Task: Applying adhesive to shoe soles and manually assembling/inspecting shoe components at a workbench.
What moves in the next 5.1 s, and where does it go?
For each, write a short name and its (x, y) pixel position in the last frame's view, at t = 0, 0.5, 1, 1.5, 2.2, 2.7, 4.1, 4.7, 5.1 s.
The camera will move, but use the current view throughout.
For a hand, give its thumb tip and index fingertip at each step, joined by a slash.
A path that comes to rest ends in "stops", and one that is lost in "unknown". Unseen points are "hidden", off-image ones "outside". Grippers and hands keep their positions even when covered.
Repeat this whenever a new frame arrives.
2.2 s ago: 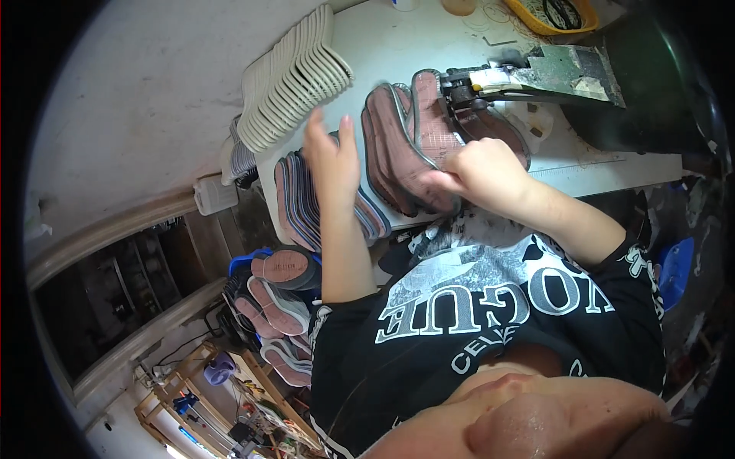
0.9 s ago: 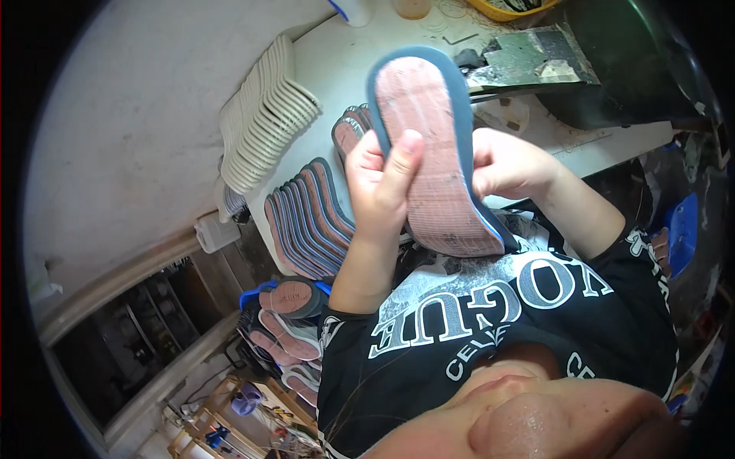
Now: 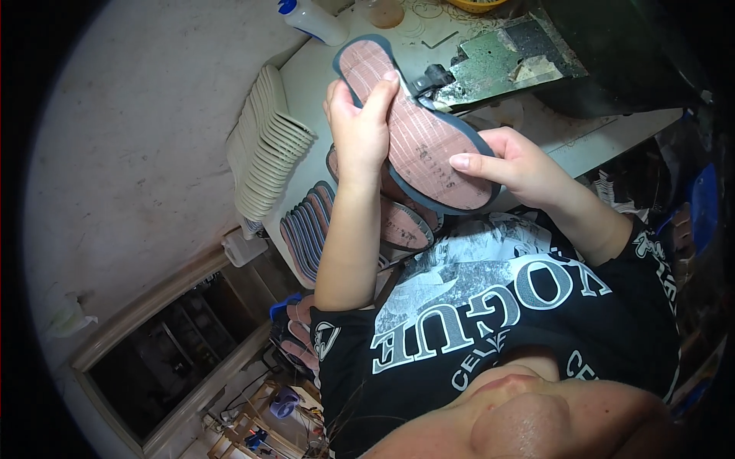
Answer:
pink insole with grey edging: (413, 132) (405, 118) (392, 115) (383, 131) (413, 145) (419, 132) (382, 155) (390, 179) (438, 160)
left hand: (389, 76)/(376, 78) (381, 54)/(372, 63) (394, 107)/(380, 81) (383, 110)/(369, 108) (388, 101)/(393, 128) (397, 112)/(379, 136) (402, 125)/(382, 128) (402, 123)/(397, 145) (404, 119)/(394, 163)
right hand: (457, 163)/(439, 168) (445, 168)/(435, 183) (420, 132)/(404, 154) (427, 115)/(417, 145) (417, 150)/(416, 150) (452, 173)/(452, 179) (441, 109)/(424, 141) (420, 110)/(414, 135) (467, 192)/(469, 196)

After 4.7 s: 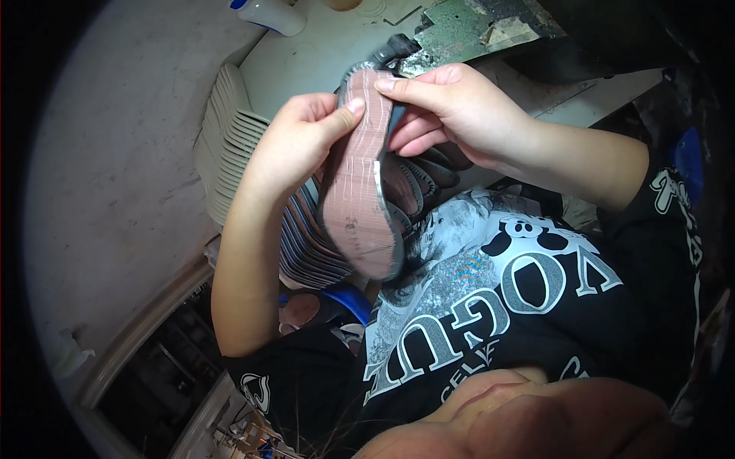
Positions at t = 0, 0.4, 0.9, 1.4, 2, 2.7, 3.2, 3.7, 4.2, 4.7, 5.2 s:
pink insole with grey edging: (359, 172) (415, 144) (362, 140) (357, 153) (375, 141) (315, 170) (377, 139) (362, 141) hidden hidden hidden
pink insole with grey edging: hidden hidden hidden (296, 233) hidden hidden (322, 202) (287, 217) (366, 167) (367, 127) (375, 105)
left hand: (366, 106)/(363, 132) (368, 100)/(362, 154) (321, 69)/(333, 101) (334, 132)/(317, 117) (317, 102)/(307, 94) (249, 108)/(279, 89) (331, 202)/(305, 197) (308, 236)/(303, 246) (335, 160)/(351, 143) (375, 124)/(352, 105) (336, 54)/(326, 56)
right hand: (386, 86)/(382, 117) (453, 180)/(454, 182) (387, 197)/(418, 202) (404, 155)/(417, 144) (458, 160)/(428, 122) (385, 266)/(422, 233) (396, 210)/(434, 193) (389, 225)/(378, 211) (402, 176)/(384, 196) (399, 161)/(428, 167) (420, 147)/(403, 141)

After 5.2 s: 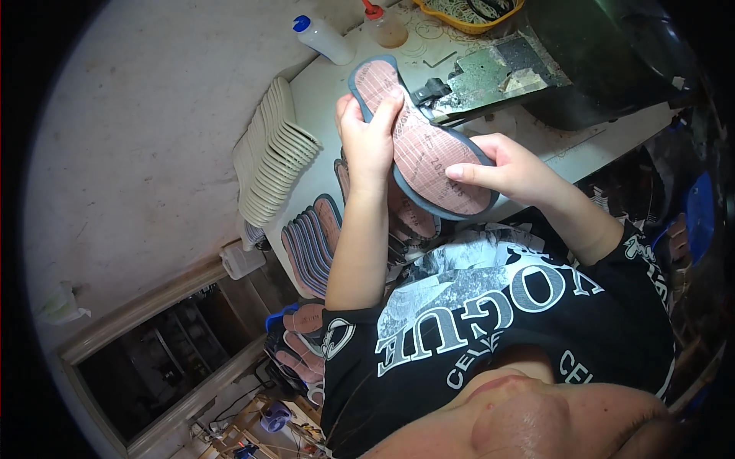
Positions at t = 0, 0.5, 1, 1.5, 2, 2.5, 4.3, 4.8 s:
pink insole with grey edging: (419, 140) (414, 129) (401, 130) (402, 135) (399, 162) (419, 153) (386, 164) (437, 165)
left hand: (395, 93)/(384, 93) (388, 78)/(388, 87) (409, 132)/(395, 105) (405, 129)/(392, 119) (402, 117)/(393, 133) (401, 132)/(386, 148) (413, 132)/(393, 141) (412, 122)/(395, 157)
right hand: (451, 175)/(437, 171) (449, 179)/(440, 188) (428, 155)/(416, 167) (445, 138)/(432, 164) (425, 103)/(411, 118) (413, 138)/(417, 144) (449, 124)/(431, 143) (450, 152)/(447, 164)

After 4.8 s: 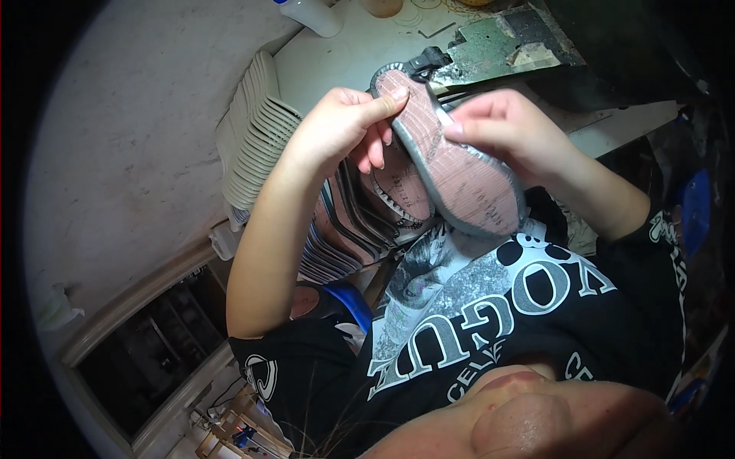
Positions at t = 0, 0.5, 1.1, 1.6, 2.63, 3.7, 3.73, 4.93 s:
pink insole with grey edging: (442, 151) (400, 111) (305, 203) (289, 182) stops
pink insole with grey edging: hidden hidden (279, 227) (281, 230) (397, 140) (373, 131) (372, 131) (391, 92)
left hand: (406, 94)/(387, 135) (380, 66)/(367, 110) (320, 220)/(284, 227) (292, 225)/(268, 240) (394, 150)/(397, 143) (400, 110)/(351, 77) (399, 110)/(347, 78) (358, 25)/(339, 38)
right hand: (452, 130)/(448, 144) (472, 146)/(460, 156) (427, 227)/(401, 187) (496, 214)/(482, 188) (438, 185)/(425, 186) (414, 163)/(432, 172) (414, 164)/(432, 170) (427, 143)/(408, 149)

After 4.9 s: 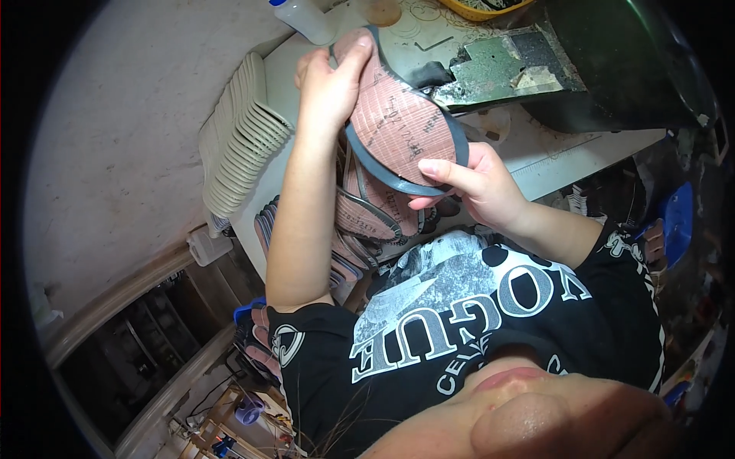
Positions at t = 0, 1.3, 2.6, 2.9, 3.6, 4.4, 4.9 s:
pink insole with grey edging: (396, 115) (370, 135) (391, 96) (392, 79) (410, 109) (368, 152) (435, 147)
left hand: (368, 45)/(345, 53) (382, 95)/(361, 108) (349, 52)/(343, 75) (355, 29)/(338, 45) (411, 113)/(392, 76) (390, 116)/(375, 123) (401, 106)/(385, 147)
right hand: (427, 165)/(407, 168) (417, 87)/(401, 104) (419, 133)/(414, 150) (417, 105)/(404, 123) (441, 164)/(416, 179) (429, 98)/(416, 116) (461, 159)/(449, 171)

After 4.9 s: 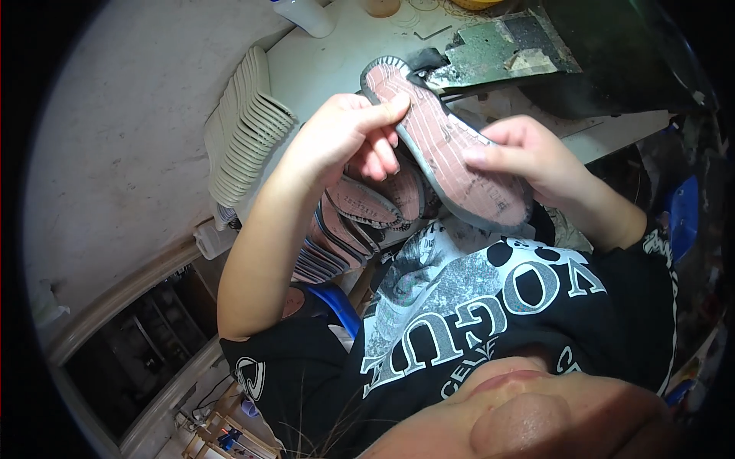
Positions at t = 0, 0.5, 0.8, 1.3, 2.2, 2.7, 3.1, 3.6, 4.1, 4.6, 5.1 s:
pink insole with grey edging: (442, 140) (413, 130) (344, 159) (379, 181) (400, 195) (401, 193) (396, 209) (400, 196) (415, 176) (355, 120) (356, 92)
left hand: (407, 97)/(392, 140) (367, 61)/(360, 99) (309, 99)/(328, 92) (355, 168)/(304, 137) (473, 209)/(381, 110) (471, 207)/(379, 108) (473, 203)/(417, 117) (462, 220)/(368, 116) (457, 219)/(415, 115) (369, 111)/(354, 106) (384, 81)/(360, 77)
right hand: (470, 154)/(457, 166) (456, 137)/(436, 160) (416, 191)/(409, 162) (420, 187)/(404, 171) (441, 175)/(421, 173) (444, 177)/(421, 187) (450, 176)/(422, 185) (447, 176)/(422, 190) (457, 172)/(442, 141) (435, 128)/(421, 132) (424, 113)/(407, 154)

